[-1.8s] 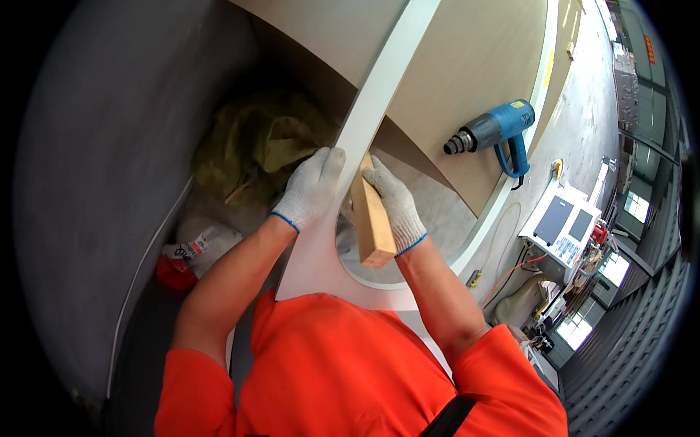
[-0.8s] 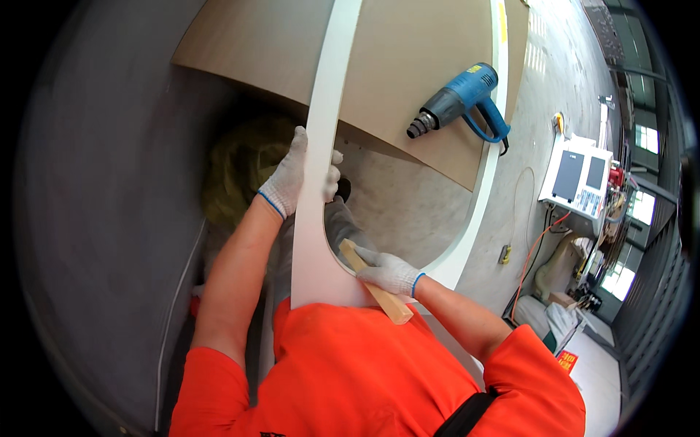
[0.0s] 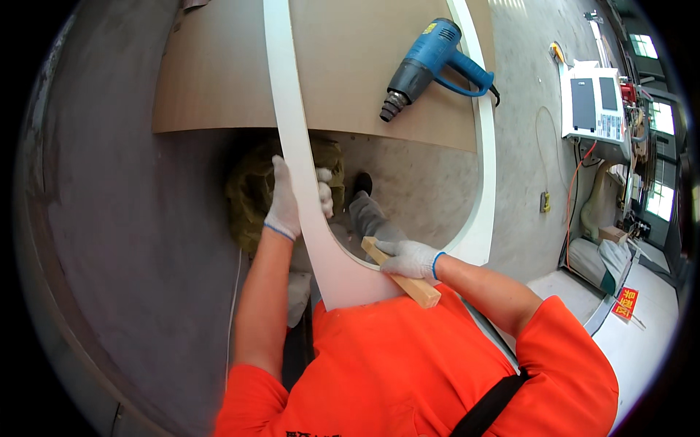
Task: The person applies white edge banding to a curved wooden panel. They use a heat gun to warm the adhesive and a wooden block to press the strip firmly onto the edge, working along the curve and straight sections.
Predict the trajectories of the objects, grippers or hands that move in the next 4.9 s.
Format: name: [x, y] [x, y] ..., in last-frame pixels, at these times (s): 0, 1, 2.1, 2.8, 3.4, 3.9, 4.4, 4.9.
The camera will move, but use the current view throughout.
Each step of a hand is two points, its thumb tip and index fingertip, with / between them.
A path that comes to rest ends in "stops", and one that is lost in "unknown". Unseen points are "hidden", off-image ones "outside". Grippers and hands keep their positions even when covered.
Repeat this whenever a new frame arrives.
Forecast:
white U-shaped panel: [383, 286] [388, 283] [392, 283] [400, 275] [365, 266] [382, 271] [395, 276] [392, 265]
wooden block: [400, 273] [338, 227] [441, 256] [485, 268] [500, 299] [504, 289] [541, 205] [470, 23]
left hand: [267, 156]/[326, 177] [298, 194]/[321, 192] [290, 185]/[320, 195] [346, 268]/[311, 250] [407, 269]/[402, 246] [453, 255]/[442, 219] [433, 257]/[418, 246] [441, 255]/[436, 251]
right hand: [385, 269]/[373, 245] [328, 213]/[326, 205] [429, 248]/[428, 232] [484, 251]/[467, 246] [503, 283]/[489, 282] [506, 273]/[491, 273] [534, 205]/[518, 186] [466, 38]/[459, 14]

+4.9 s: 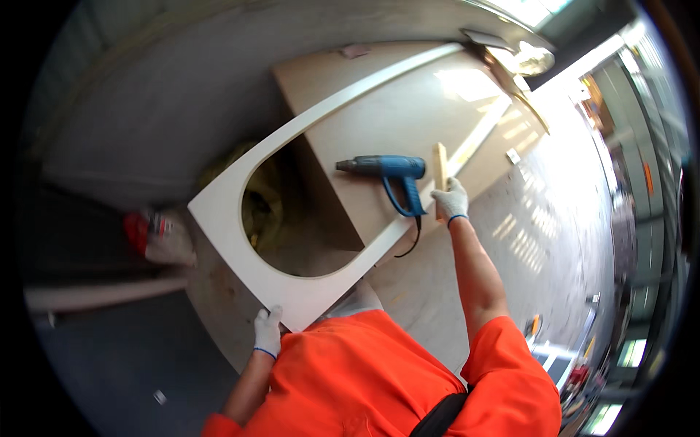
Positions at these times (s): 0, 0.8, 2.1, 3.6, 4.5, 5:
white U-shaped panel: [243, 268] [261, 273] stops
wooden block: [441, 181] [419, 144] stops
blue heat gun: [387, 167] [359, 180] [299, 199] [304, 203] [306, 206] [300, 205]
right hand: [432, 192]/[444, 180] [382, 191]/[389, 180] [322, 200]/[329, 186] [330, 198]/[334, 184] stops

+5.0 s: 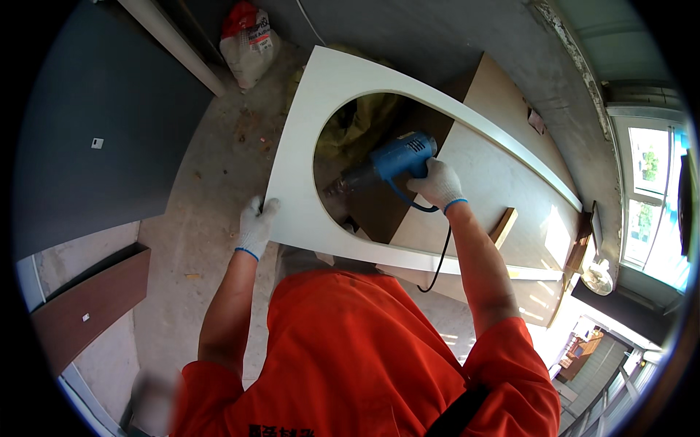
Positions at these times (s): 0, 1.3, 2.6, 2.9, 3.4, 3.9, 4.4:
white U-shaped panel: [294, 158] [293, 156] [298, 154] [304, 141] [304, 141] [304, 141] [303, 163]
wooden block: [502, 229] [502, 229] [502, 229] [502, 229] [490, 229] [375, 218] [346, 217]
blue heat gun: [394, 160] [393, 159] [400, 165] [462, 190] [521, 233] stops
left hand: [277, 200]/[275, 204] [275, 201]/[273, 202] [277, 199]/[270, 197] [423, 241]/[422, 230] [470, 262]/[461, 244] [299, 221]/[281, 198] [295, 198]/[284, 202]
right hand: [414, 184]/[425, 176] [413, 183]/[423, 176] [412, 189]/[423, 186] [467, 219]/[468, 223] [508, 255]/[509, 260] [365, 207]/[371, 191] [333, 216]/[334, 214]

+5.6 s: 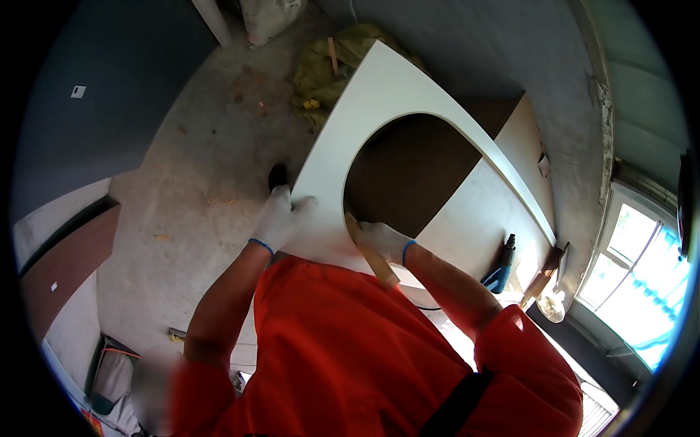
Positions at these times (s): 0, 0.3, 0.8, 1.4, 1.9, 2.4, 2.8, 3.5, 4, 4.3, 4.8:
white U-shaped panel: [326, 169] [327, 166] [330, 154] stops
wooden block: [371, 251] [355, 225] [345, 217] [335, 218] [335, 212] [338, 227] [341, 229] [351, 238] [341, 223] [348, 233] [347, 228]
left hand: [311, 199]/[294, 196] [313, 198]/[296, 194] [315, 198]/[298, 194] [310, 198]/[302, 189] [309, 197]/[300, 187] [308, 197]/[301, 190] [311, 197]/[302, 190] [314, 197]/[302, 191] [315, 197]/[300, 194] [315, 196]/[302, 192] [313, 194]/[296, 177]
right hand: [348, 231]/[354, 232] [337, 202]/[336, 200] [337, 176]/[328, 179] [331, 176]/[324, 178] [334, 171]/[325, 174] [330, 189]/[325, 187] [329, 200]/[327, 196] [334, 203]/[331, 206] [329, 184]/[323, 176] [332, 207]/[331, 200] [334, 200]/[332, 187]

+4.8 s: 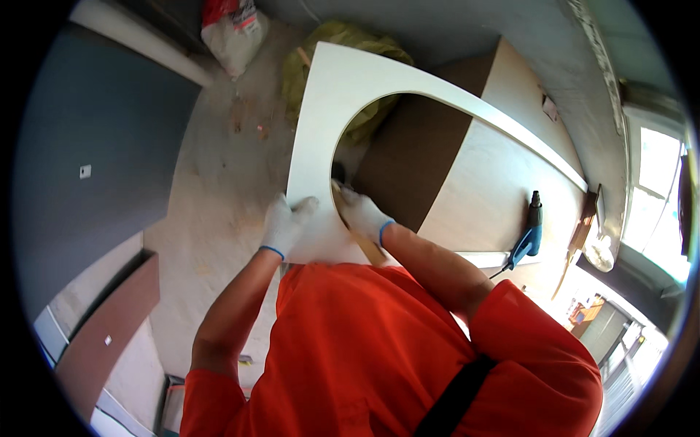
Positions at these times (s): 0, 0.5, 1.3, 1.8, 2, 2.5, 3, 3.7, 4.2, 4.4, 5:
white U-shaped panel: [313, 158] [309, 144] [304, 149] [319, 138] [321, 143] [323, 136] [322, 145] [332, 118] [318, 137] [323, 134] [299, 145]
wooden block: [358, 225] [421, 238] [490, 201] stops
left hand: [313, 203]/[295, 191] [337, 239]/[345, 216] [343, 242]/[354, 226] [317, 130]/[322, 139] [313, 136]/[317, 138] [319, 149]/[317, 149] [318, 138]/[320, 145] [314, 65]/[373, 91] [316, 77]/[362, 101] [310, 126]/[347, 142] [315, 189]/[315, 147]
right hand: [339, 202]/[336, 189] [420, 229]/[431, 206] [359, 124]/[360, 120] [313, 224]/[334, 209] [317, 222]/[337, 206] [364, 99]/[362, 99] [324, 242]/[344, 221] [307, 201]/[333, 193] [350, 267]/[376, 237] [321, 234]/[346, 208] [356, 269]/[376, 239]

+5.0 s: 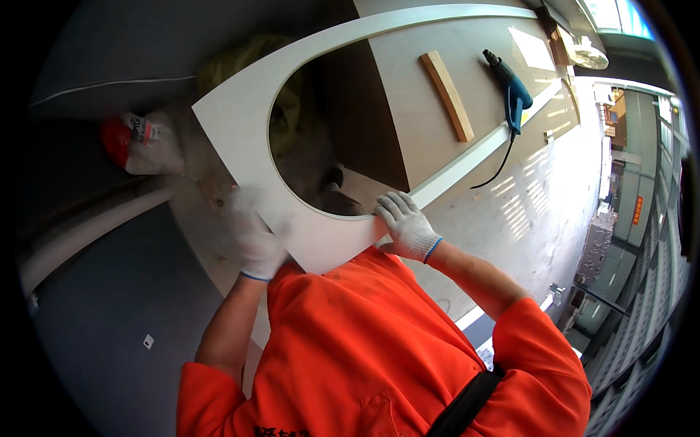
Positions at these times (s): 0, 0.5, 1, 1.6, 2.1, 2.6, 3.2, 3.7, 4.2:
white U-shaped panel: [257, 191] [250, 172] [253, 167] [249, 166] [249, 171] [272, 171] [289, 171] [260, 183] [254, 190]
left hand: [293, 217]/[264, 189] [321, 245]/[314, 204] [323, 237]/[323, 205] [330, 241]/[324, 210] [349, 239]/[343, 211] [335, 236]/[326, 210] [333, 233]/[325, 214] [331, 238]/[325, 219] [331, 239]/[325, 221]
right hand: [381, 242]/[377, 207] [363, 240]/[361, 211] [353, 234]/[351, 210] [374, 227]/[374, 211] [383, 218]/[385, 199] [382, 205]/[384, 191] [431, 177]/[431, 153] [507, 151]/[511, 137] [509, 122]/[517, 106]

